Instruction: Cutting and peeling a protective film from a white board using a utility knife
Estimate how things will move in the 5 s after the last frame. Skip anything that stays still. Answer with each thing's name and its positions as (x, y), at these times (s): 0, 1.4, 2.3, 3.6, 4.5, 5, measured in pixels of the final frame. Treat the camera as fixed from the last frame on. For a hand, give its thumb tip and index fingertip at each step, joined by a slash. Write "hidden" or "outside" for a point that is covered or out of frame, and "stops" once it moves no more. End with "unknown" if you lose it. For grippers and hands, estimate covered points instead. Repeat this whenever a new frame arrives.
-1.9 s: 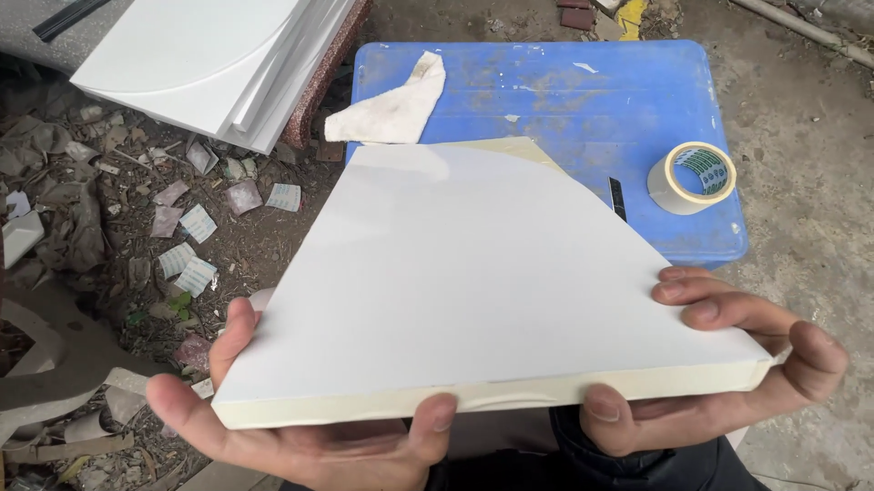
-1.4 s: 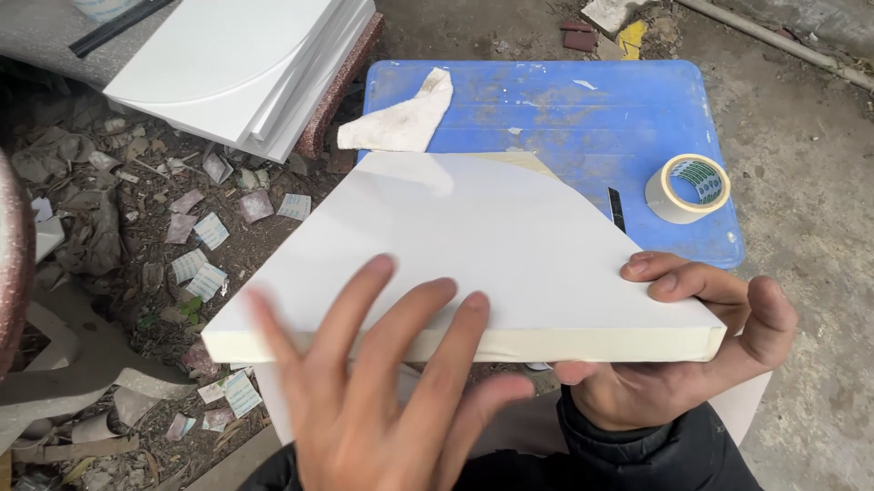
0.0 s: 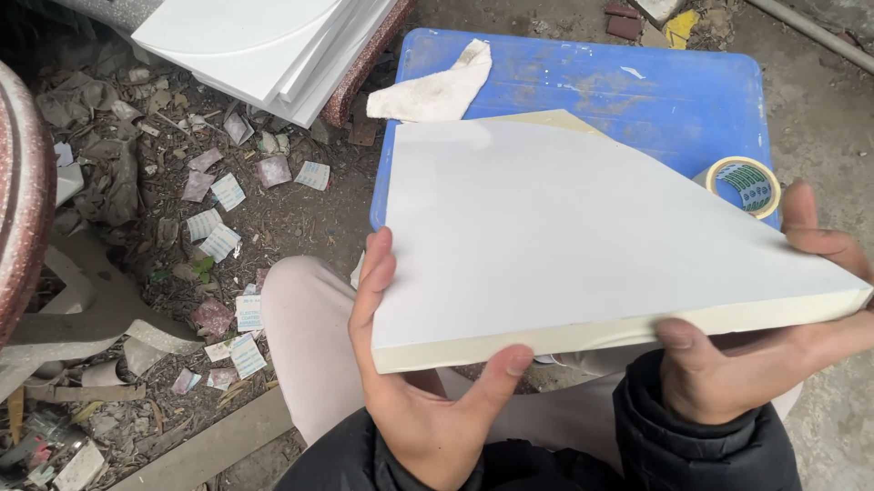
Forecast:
white board with a tan corner: (546, 225) (542, 216) (510, 205) (748, 188) stops
left hand: (522, 350)/(390, 263) (547, 340)/(297, 315) (350, 340)/(309, 234) (443, 178)/(470, 187) (449, 202)/(463, 192) (454, 226)/(459, 201)
right hand: (666, 314)/outside (747, 374)/(777, 272) (684, 252)/(668, 180) (678, 361)/(695, 425) (654, 373)/(670, 403) (696, 368)/(682, 389)

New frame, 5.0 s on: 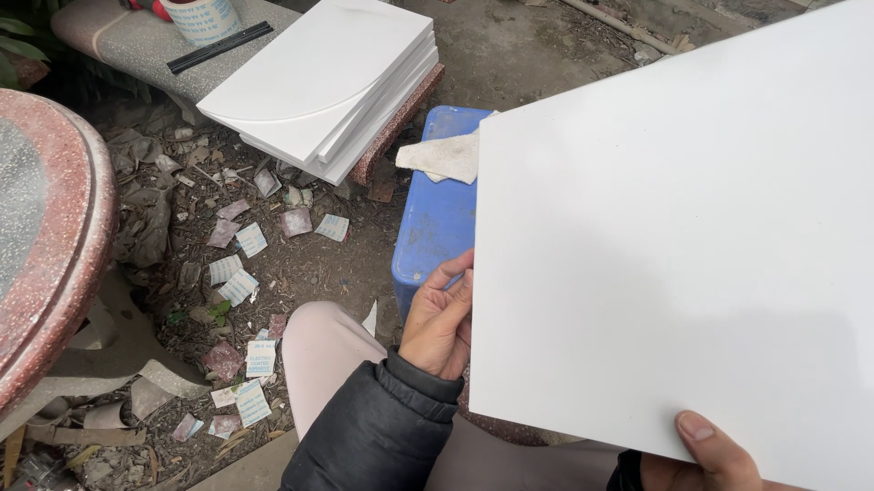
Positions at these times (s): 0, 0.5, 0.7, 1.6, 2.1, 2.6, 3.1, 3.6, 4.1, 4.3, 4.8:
white board with a tan corner: (724, 252) (715, 224) (631, 199) (469, 207) (475, 208) (480, 204) (482, 202) (481, 205) (477, 206) stops
dark utility knife blade: hidden hidden hidden (652, 273) (654, 278) (651, 279) (648, 286) (625, 292) (611, 298) (609, 292) (601, 289)
left hand: (471, 277)/(476, 256) (487, 348)/(463, 273) (382, 308)/(431, 276) (431, 266)/(422, 270) (432, 259)/(417, 280) (463, 313)/(438, 286) (454, 329)/(421, 294) (440, 308)/(420, 291) (423, 299)/(417, 300) (421, 300)/(417, 301) (424, 295)/(416, 294)
right hand: (695, 414)/(684, 436) (726, 379)/(743, 337) (689, 296)/(681, 235) (659, 233)/(660, 224) (657, 305)/(669, 310) (659, 299)/(668, 299) (653, 311)/(658, 310) (629, 316)/(636, 309) (619, 317)/(624, 312) (619, 316)/(624, 310) (613, 311)/(618, 302)

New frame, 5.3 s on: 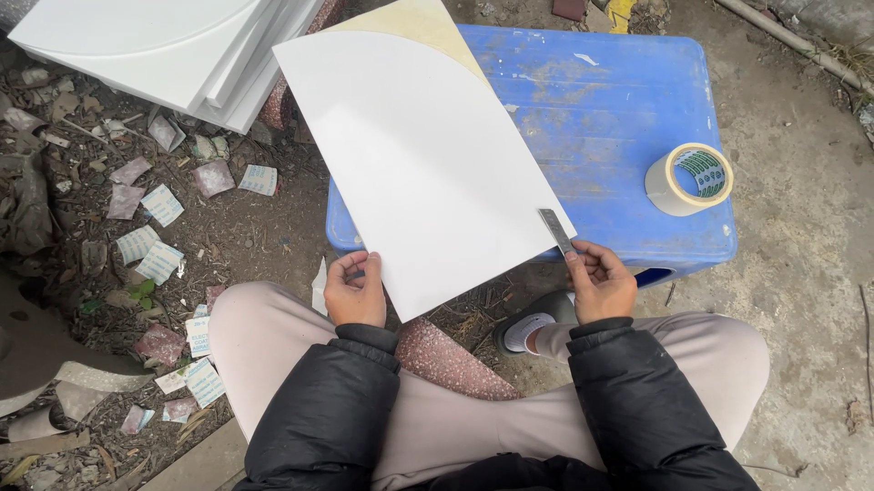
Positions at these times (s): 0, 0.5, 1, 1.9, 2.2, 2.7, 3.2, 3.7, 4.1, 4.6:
dark utility knife blade: (557, 235) (555, 242) (555, 245) (546, 251) (544, 252) (535, 253) (529, 252) (524, 258) (523, 263) (529, 243)
right hand: (570, 255)/(576, 245) (569, 258)/(573, 249) (567, 263)/(572, 253) (560, 266)/(565, 258) (556, 269)/(562, 261) (548, 269)/(556, 260) (542, 270)/(549, 260) (540, 275)/(546, 265) (535, 278)/(542, 268) (545, 262)/(550, 252)

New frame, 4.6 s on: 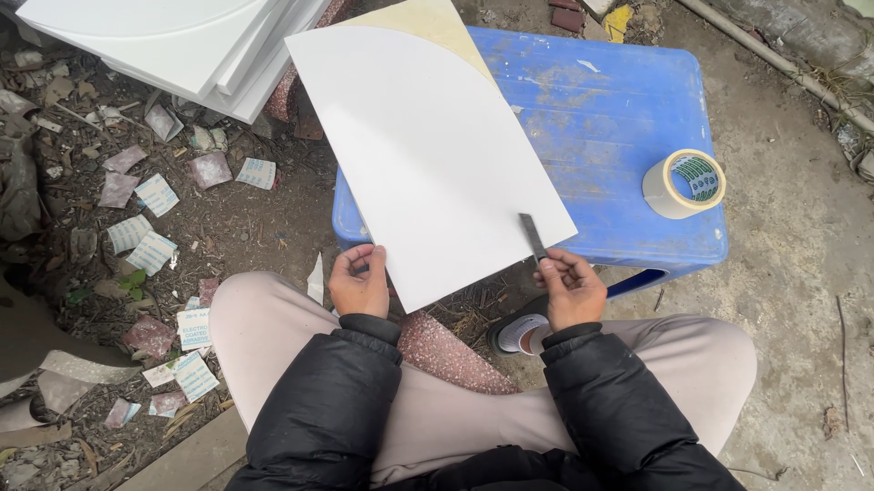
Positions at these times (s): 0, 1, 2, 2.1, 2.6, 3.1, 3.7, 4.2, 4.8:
dark utility knife blade: (534, 240) (573, 227) (559, 232) (557, 232) (547, 243) (559, 261) (539, 243) (554, 278) (547, 243)
left hand: (381, 250)/(372, 250) (420, 256)/(408, 263) stops
right hand: (549, 259)/(553, 250) (576, 248)/(582, 244) (567, 255)/(573, 248) (565, 253)/(570, 245) (556, 264)/(563, 258) (568, 283)/(576, 276) (552, 265)/(559, 258) (565, 295)/(571, 286) (559, 264)/(565, 256)

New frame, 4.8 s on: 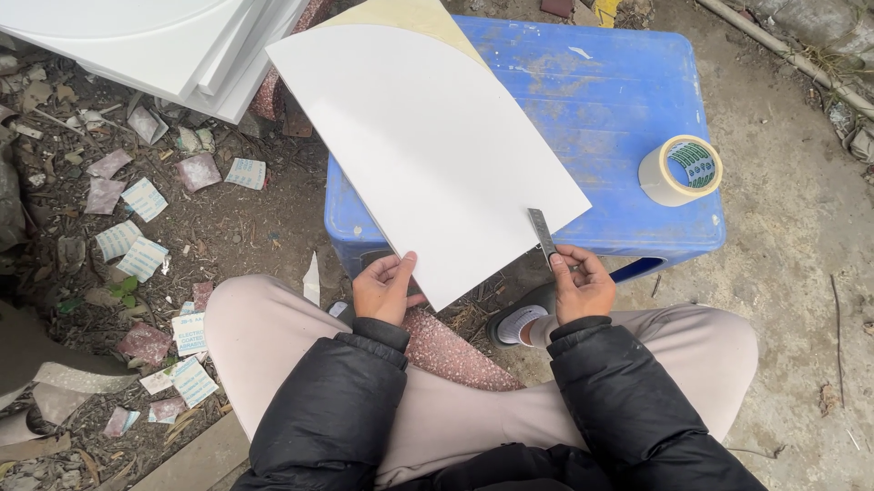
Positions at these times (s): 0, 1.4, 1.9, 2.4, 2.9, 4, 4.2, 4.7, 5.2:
dark utility knife blade: (544, 236) (563, 247) (581, 236) (587, 232) (534, 244) (539, 246) (532, 252) (536, 250) (533, 265)
left hand: (414, 255)/(404, 261) (412, 254)/(381, 246) (529, 252)/(529, 245) (539, 301)/(531, 301) (497, 328)/(509, 299) (486, 283)/(474, 276) (498, 287)/(488, 275) stops
right hand: (557, 257)/(562, 249) (570, 268)/(576, 261) (583, 261)/(590, 255) (589, 257)/(594, 249) (547, 264)/(550, 253) (549, 267)/(553, 259) (545, 272)/(549, 264) (549, 272)/(552, 264) (543, 283)/(547, 276)

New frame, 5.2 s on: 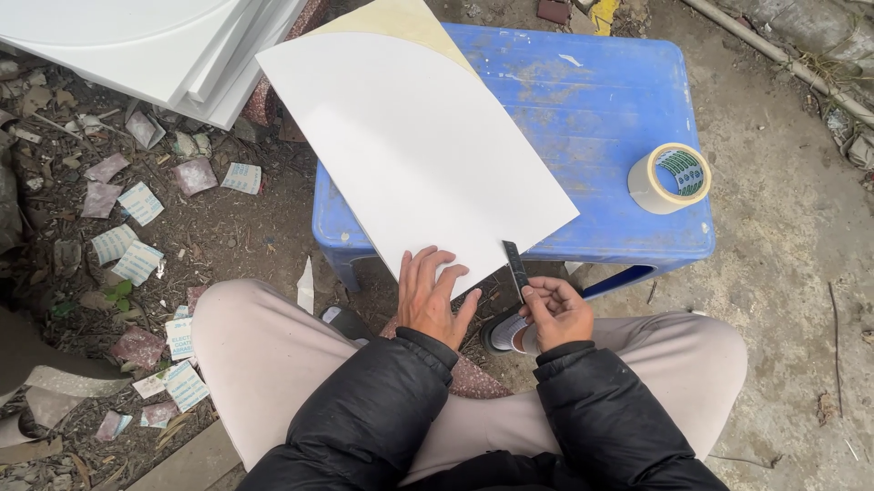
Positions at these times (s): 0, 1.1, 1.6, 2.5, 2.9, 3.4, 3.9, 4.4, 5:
dark utility knife blade: (516, 269) (511, 273) (514, 264) (503, 273) (506, 282) (512, 282) (562, 249) (587, 237) (600, 208)
left hand: (477, 292)/(465, 277) (474, 294)/(464, 278) (474, 295)/(461, 275) (472, 306)/(455, 269) (470, 309)/(453, 269) (471, 303)/(459, 270) (508, 267)/(504, 266) (509, 318)/(510, 309) (521, 331)/(525, 322)
right hand: (525, 286)/(530, 280) (523, 293)/(527, 286) (526, 289)/(530, 281) (519, 296)/(520, 289) (515, 302)/(518, 295) (522, 301)/(527, 293) (566, 273)/(568, 268) (586, 263)/(590, 259) (574, 244)/(601, 227)

